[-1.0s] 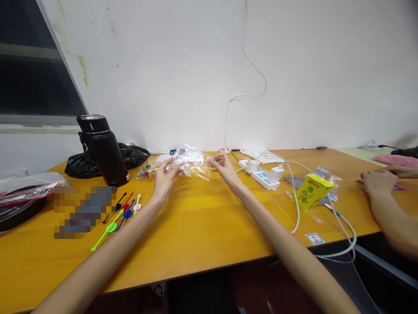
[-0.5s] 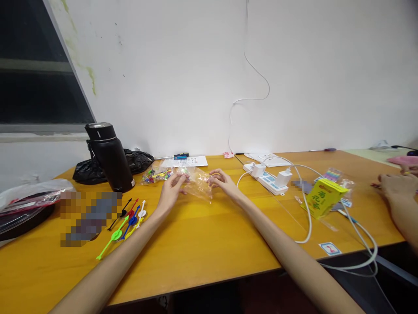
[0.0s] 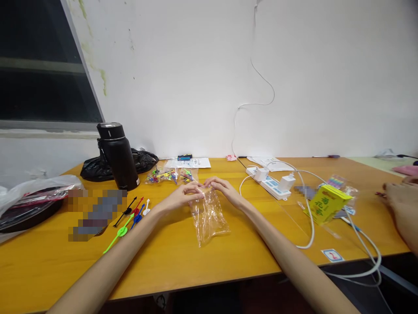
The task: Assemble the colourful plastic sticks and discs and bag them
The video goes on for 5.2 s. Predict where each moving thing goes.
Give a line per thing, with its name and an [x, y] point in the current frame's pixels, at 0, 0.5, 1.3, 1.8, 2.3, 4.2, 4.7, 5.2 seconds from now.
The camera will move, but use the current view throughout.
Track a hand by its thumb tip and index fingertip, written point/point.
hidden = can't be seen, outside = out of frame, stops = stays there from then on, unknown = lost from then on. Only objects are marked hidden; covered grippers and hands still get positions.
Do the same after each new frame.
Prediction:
clear plastic zip bag: [208, 214] [204, 186] [203, 179] [203, 184] [204, 191] [192, 176] stops
red plastic stick with disc: [137, 211] [137, 211] [137, 211] [137, 211] [137, 211] [137, 211] [155, 184] [174, 158]
left hand: [204, 196]/[202, 200] [201, 189]/[196, 177] [192, 182]/[189, 171] [196, 189]/[193, 172] [201, 205]/[205, 175] [193, 185]/[191, 165] [193, 186]/[192, 165] [194, 181]/[188, 164]
right hand: [211, 183]/[208, 188] [217, 175]/[218, 181] [218, 178]/[215, 180] [211, 187]/[208, 182] [203, 195]/[200, 185] unknown

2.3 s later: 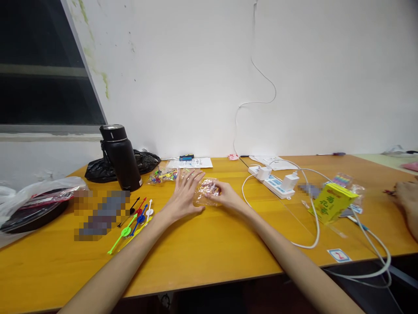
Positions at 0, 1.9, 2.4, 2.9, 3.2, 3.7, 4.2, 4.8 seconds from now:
clear plastic zip bag: [206, 191] [194, 176] [195, 177] [194, 176] [186, 170] [186, 174] [188, 176] [189, 176]
red plastic stick with disc: [140, 211] [140, 211] [157, 185] [175, 158] [188, 139] [186, 170] hidden hidden
left hand: [204, 205]/[207, 174] [195, 185]/[192, 165] [195, 186]/[193, 165] [196, 181]/[189, 164] [194, 178]/[185, 163] [193, 177]/[184, 167] [196, 182]/[186, 171] [197, 184]/[189, 172]

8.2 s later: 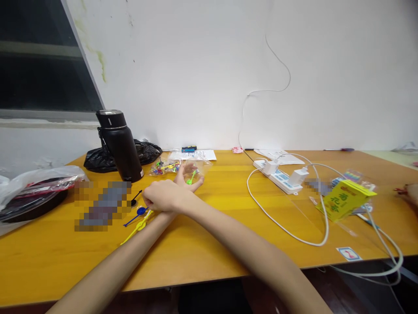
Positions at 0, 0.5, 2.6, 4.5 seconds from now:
blue plastic stick with disc: [141, 211] [167, 153] hidden hidden
yellow plastic stick with disc: [140, 225] [140, 225] [183, 157] hidden
white plastic stick with disc: [155, 204] [155, 204] [155, 204] [157, 186]
right hand: [158, 200]/[155, 203] [176, 147]/[172, 149] [193, 150]/[189, 151] [164, 169]/[156, 174]

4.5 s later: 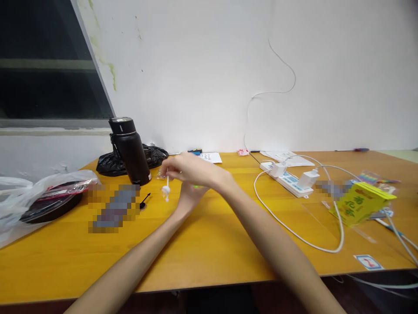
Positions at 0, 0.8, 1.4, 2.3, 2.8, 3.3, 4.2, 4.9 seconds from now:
clear plastic zip bag: hidden [200, 175] [199, 178] [204, 178] [210, 178] [208, 178] [204, 177] [210, 168]
green plastic stick with disc: hidden [195, 182] [199, 182] [204, 182] [206, 184] [204, 182] [201, 176] [206, 172]
blue plastic stick with disc: hidden hidden hidden [209, 185] [210, 188] hidden hidden [213, 175]
white plastic stick with disc: [166, 189] [189, 167] hidden hidden hidden hidden hidden hidden
black plastic stick with disc: [142, 205] [142, 205] [142, 205] [142, 205] [139, 205] [160, 167] [205, 182] [210, 169]
left hand: [202, 177]/[200, 173] [209, 179]/[201, 169] [208, 179]/[200, 168] [213, 188]/[205, 174] [214, 191]/[206, 177] unknown
right hand: [173, 173]/[164, 178] [214, 153]/[207, 152] [200, 172]/[197, 172] [200, 148]/[196, 148] [144, 216]/[133, 222] [164, 164]/[159, 168] [214, 156]/[212, 158] [217, 148]/[212, 152]

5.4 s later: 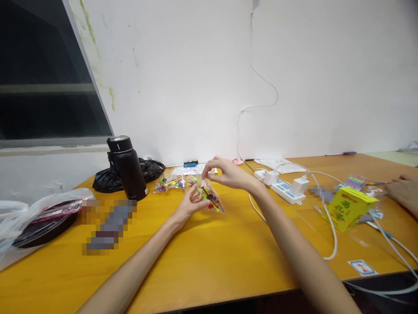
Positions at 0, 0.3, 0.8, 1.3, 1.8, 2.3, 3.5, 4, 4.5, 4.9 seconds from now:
clear plastic zip bag: [210, 194] [208, 200] [205, 207] [206, 210] [209, 213] [209, 215] [212, 221] [207, 214] stops
red plastic stick with disc: [210, 206] [211, 213] [204, 220] [205, 224] [209, 229] [208, 230] [211, 237] [206, 231] [207, 230] [207, 228]
green plastic stick with disc: [209, 196] [206, 203] [201, 214] [201, 218] [205, 222] [205, 222] [206, 228] [201, 223] stops
blue plastic stick with disc: [207, 196] [208, 203] [209, 213] [209, 216] [214, 221] [214, 221] [216, 228] [210, 222] stops
white plastic stick with disc: hidden [199, 193] [198, 202] [201, 204] [203, 205] hidden [206, 212] hidden hidden hidden
black plastic stick with disc: [204, 194] [208, 201] [205, 208] [206, 211] [210, 215] [210, 215] [213, 219] [207, 214] stops
left hand: [209, 200]/[203, 183] [215, 204]/[208, 191] [205, 191]/[207, 188] [207, 192]/[207, 189] [210, 196]/[208, 189] [209, 194]/[209, 187] [211, 197]/[211, 189] [205, 190]/[202, 187] [206, 191]/[204, 186] [203, 187]/[202, 185]
right hand: [209, 173]/[204, 176] [212, 183]/[212, 177] [212, 185]/[212, 188] [214, 184]/[213, 185] [218, 179]/[217, 183] [213, 187]/[210, 187] [211, 188]/[211, 197] [213, 189]/[212, 182] [213, 189]/[211, 189] [212, 188]/[212, 184]

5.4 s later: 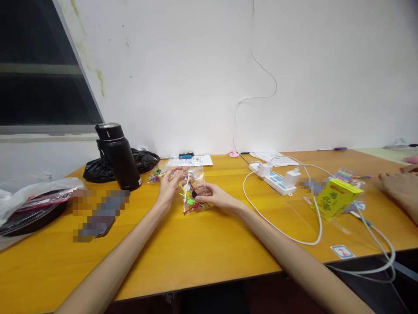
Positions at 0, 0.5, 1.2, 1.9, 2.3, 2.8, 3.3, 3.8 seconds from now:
clear plastic zip bag: [195, 192] [206, 175] [231, 171] [233, 167] stops
green plastic stick with disc: [191, 201] [202, 184] hidden hidden hidden hidden hidden hidden
left hand: [185, 171]/[184, 169] [185, 172]/[188, 173] [190, 177]/[192, 177] [194, 181]/[194, 180] [200, 196]/[202, 194] [200, 196]/[203, 194] [192, 182]/[194, 184] [185, 177]/[189, 175]
right hand: [195, 200]/[193, 191] [208, 178]/[206, 175] [234, 172]/[237, 170] [237, 171]/[240, 164] [224, 176]/[218, 174] [203, 192]/[198, 179] [208, 186]/[200, 175] [200, 196]/[186, 187]

